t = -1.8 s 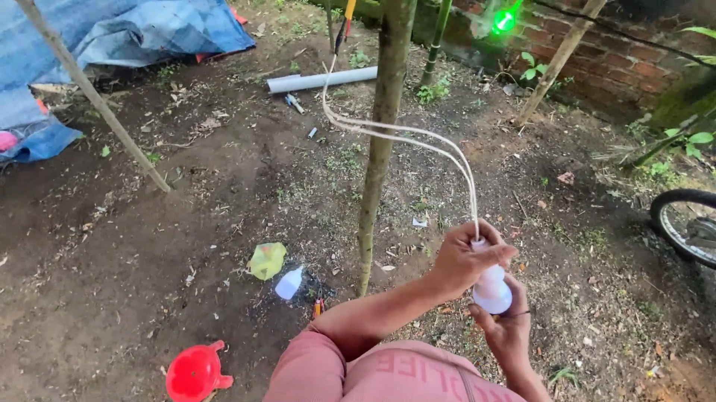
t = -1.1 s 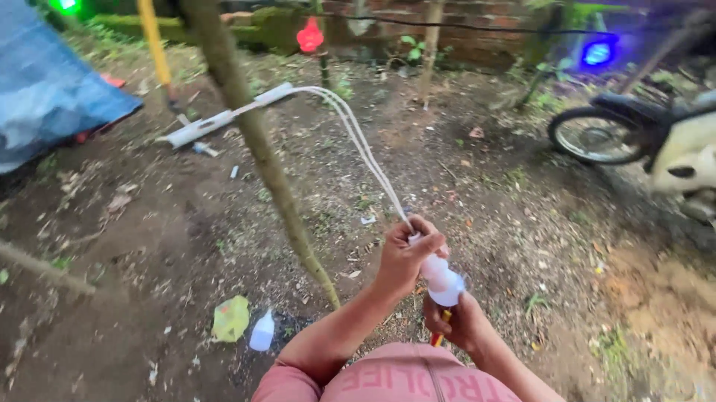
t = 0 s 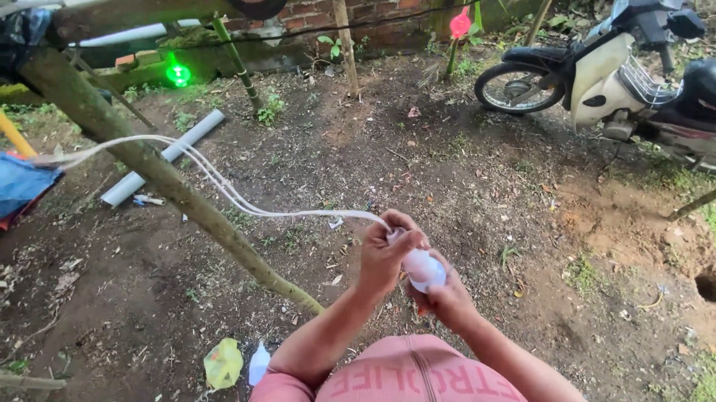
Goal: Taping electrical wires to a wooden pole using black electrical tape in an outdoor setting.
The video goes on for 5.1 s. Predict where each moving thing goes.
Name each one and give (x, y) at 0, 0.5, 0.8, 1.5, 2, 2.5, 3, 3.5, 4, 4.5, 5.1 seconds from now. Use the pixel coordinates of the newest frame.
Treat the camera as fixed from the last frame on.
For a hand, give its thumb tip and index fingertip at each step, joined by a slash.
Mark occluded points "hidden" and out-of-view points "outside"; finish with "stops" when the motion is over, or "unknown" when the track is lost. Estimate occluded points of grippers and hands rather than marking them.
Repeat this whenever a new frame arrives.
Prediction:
white light bulb in socket with white cord: (420, 266) (411, 259) (407, 256) (401, 252) (398, 258) (392, 242) (408, 238) (468, 220) (456, 225) (541, 123) (362, 253)
yellow and red screwdriver: hidden (424, 305) hidden hidden hidden hidden hidden (463, 250) (447, 265) (545, 170) (403, 286)
left hand: (417, 237)/(416, 234) (391, 222)/(402, 231) (377, 210)/(388, 224) (378, 212)/(389, 225) (377, 216)/(385, 231) (392, 225)/(384, 199) (392, 224)/(394, 201) (437, 222)/(430, 174) (445, 196)/(435, 193) (458, 230)/(454, 208) (138, 175)/(101, 164)
right hand: (426, 293)/(421, 254) (427, 276)/(404, 256) (408, 288)/(416, 247) (395, 268)/(402, 241) (389, 276)/(387, 254) (388, 279)/(407, 241) (412, 272)/(415, 238) (481, 241)/(480, 203) (461, 235)/(466, 221) (571, 146)/(564, 107) (383, 281)/(370, 249)

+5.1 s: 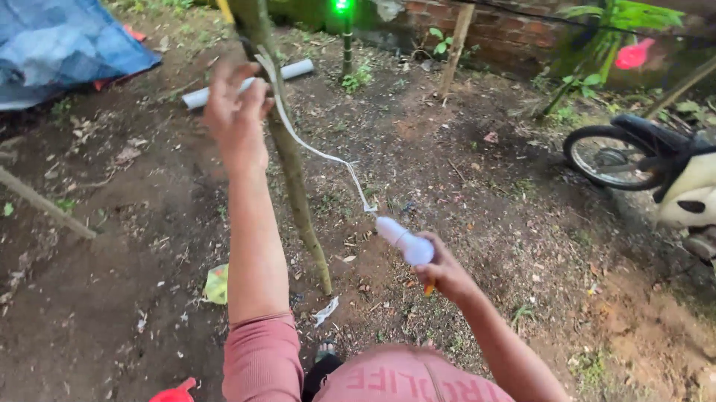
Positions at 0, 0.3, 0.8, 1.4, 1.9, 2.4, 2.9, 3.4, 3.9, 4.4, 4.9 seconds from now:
white light bulb in socket with white cord: (405, 241) (348, 252) (224, 187) (221, 169) (205, 179) (187, 159) (187, 186) (183, 168) (90, 160) (126, 182) (146, 121)
yellow and red screwdriver: (430, 288) (373, 286) (350, 237) (296, 120) (277, 96) (252, 65) (235, 112) (224, 106) (229, 19) (194, 5) outside
yellow cable with red and black wires: (225, 11) (225, 11) outside outside outside outside outside outside outside hidden hidden
left hand: (261, 82)/(235, 59) (255, 80)/(253, 75) (241, 89)/(247, 80) (237, 93)/(242, 85) (222, 77)/(202, 54) (204, 67)/(187, 57) (207, 90)/(155, 43) (186, 81)/(198, 77) (74, 19)/(89, 27) outside outside
right hand: (414, 275)/(413, 241) (351, 273)/(351, 247) (315, 267)/(318, 240) (259, 112)/(260, 102) (234, 51)/(239, 59) (212, 27)/(222, 26) (186, 88)/(191, 65) (191, 66)/(213, 66) outside outside outside

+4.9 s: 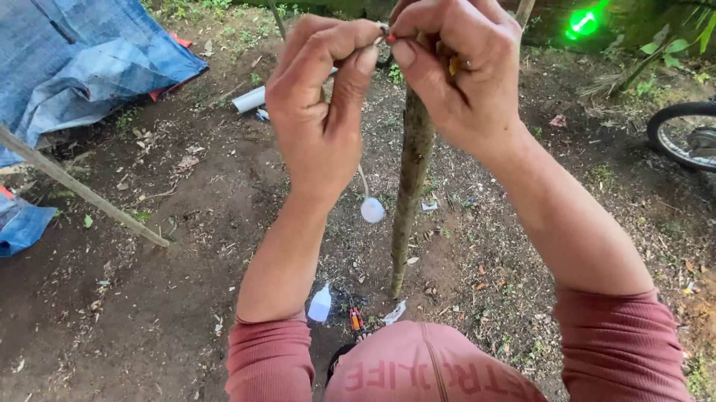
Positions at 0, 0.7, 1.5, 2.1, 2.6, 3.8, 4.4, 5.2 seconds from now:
white light bulb in socket with white cord: (373, 210) (382, 271) (402, 278) (409, 235) (412, 265) (410, 259) (380, 225) (412, 266)
yellow and red screwdriver: (454, 66) (491, 116) (454, 98) (539, 6) (515, 112) (508, 134) (471, 130) (479, 106)
yellow cable with red and black wires: hidden (419, 10) outside (447, 5) (444, 4) (442, 16) (437, 29) (429, 15)
left hand: (372, 49)/(373, 34) (400, 28)/(400, 33) (443, 45)/(440, 43) (481, 60)/(475, 43) (468, 49)/(463, 46) (461, 69)/(455, 67) (462, 81)/(451, 80) (416, 79)/(417, 71)
right hand: (399, 37)/(400, 40) (436, 26)/outside (464, 15)/(491, 38) (486, 60)/(490, 76) (490, 10)/(476, 3) (485, 23)/(463, 50) (487, 55)/(490, 98) (414, 85)/(444, 64)

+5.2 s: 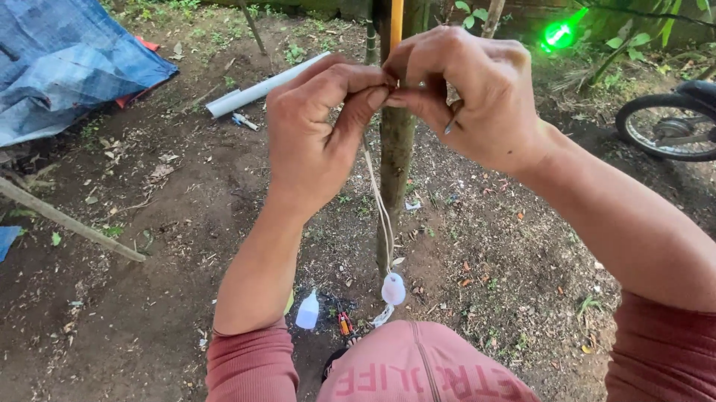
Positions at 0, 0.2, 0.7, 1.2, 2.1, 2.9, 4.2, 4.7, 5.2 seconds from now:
white light bulb in socket with white cord: (393, 288) (378, 278) (349, 239) (383, 286) (368, 246) (370, 255) (396, 266) (381, 233) (381, 233)
black electrical tape roll: hidden hidden hidden hidden hidden hidden hidden (441, 235) (419, 241)
yellow and red screwdriver: (453, 119) (436, 133) (422, 152) (401, 153) (408, 123) (423, 140) hidden (493, 276) (487, 287)
yellow cable with red and black wires: (396, 25) (400, 21) (403, 20) (405, 20) (402, 24) (400, 30) (389, 24) (392, 62) (392, 62)
left hand: (387, 91)/(387, 83) (380, 87)/(380, 81) (370, 89)/(369, 81) (362, 78)/(355, 77) (373, 81)/(367, 83) (381, 99)/(378, 100) (379, 113)/(375, 97) (452, 272)/(429, 243) (436, 264)/(423, 252)
right hand: (385, 99)/(415, 76) (386, 94)/(389, 72) (388, 89)/(384, 73) (384, 73)/(378, 68) (387, 88)/(386, 65) (391, 86)/(397, 76) unknown

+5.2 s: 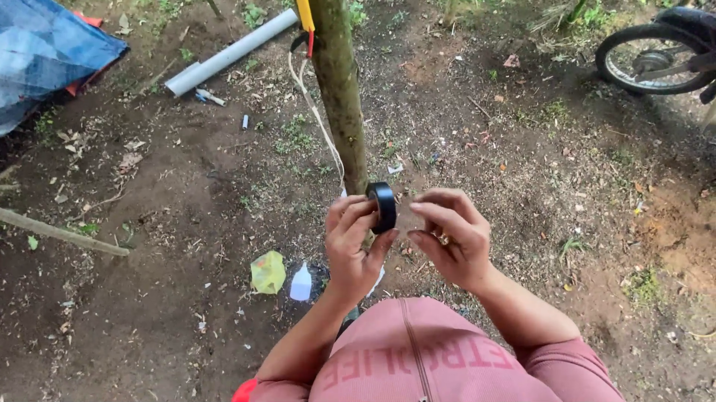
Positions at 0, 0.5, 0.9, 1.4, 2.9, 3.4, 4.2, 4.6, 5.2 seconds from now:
white light bulb in socket with white cord: (343, 195) (343, 195) (343, 195) (343, 195) (343, 195) (326, 216) (282, 278) (273, 265) (281, 240)
black electrical tape roll: (381, 208) (390, 211) (397, 217) (390, 213) (399, 222) (393, 167) (279, 125) (257, 114) (241, 108)
yellow and red screwdriver: (451, 248) (446, 259) (425, 254) hidden (446, 241) (451, 166) (315, 90) (263, 57) (207, 58)
yellow cable with red and black wires: (305, 15) (305, 15) (305, 15) (305, 15) (305, 15) outside outside outside outside
left hand: (400, 230)/(387, 219) (410, 232)/(395, 224) (418, 241)/(401, 229) (404, 238)/(389, 229) (395, 222)/(380, 192) (316, 55)/(289, 31) (251, 86)/(248, 89) (219, 75)/(211, 99) (210, 60)/(184, 70)
right hand: (408, 229)/(410, 209) (405, 223)/(402, 221) (408, 217)/(406, 217) (410, 227)/(415, 216) (412, 200)/(411, 201) (402, 130)/(399, 134) (237, 44)/(239, 52) (227, 38)/(218, 44) (218, 36)/(201, 11)

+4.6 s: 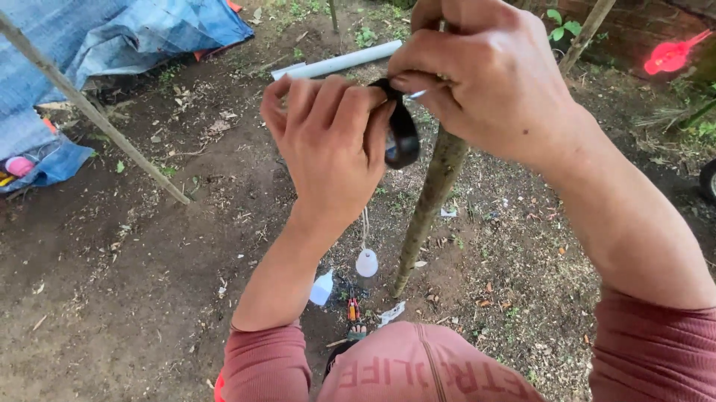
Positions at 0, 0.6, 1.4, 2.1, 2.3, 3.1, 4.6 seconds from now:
white light bulb in socket with white cord: (367, 262) (375, 243) (377, 266) (377, 252) (383, 256) (405, 259) hidden
black electrical tape roll: (401, 134) (385, 125) (380, 131) (382, 129) (404, 126) (421, 134) (460, 170)
yellow and red screwdriver: (425, 92) (375, 78) (446, 45) hidden hidden hidden hidden
yellow cable with red and black wires: (425, 19) (403, 7) (393, 43) (404, 43) (419, 43) (437, 55) (472, 62)
left hand: (388, 96)/(372, 111) (383, 82)/(359, 84) (370, 91)/(363, 87) (389, 84)/(381, 87) (407, 87)/(394, 88) (433, 101)/(408, 105) (460, 197)/(447, 158)
right hand: (403, 69)/(395, 72) (391, 64)/(388, 44) (382, 73)/(379, 70) (411, 123)/(407, 121) (398, 131)/(407, 111) (408, 121)/(437, 101) (462, 195)/(467, 175)

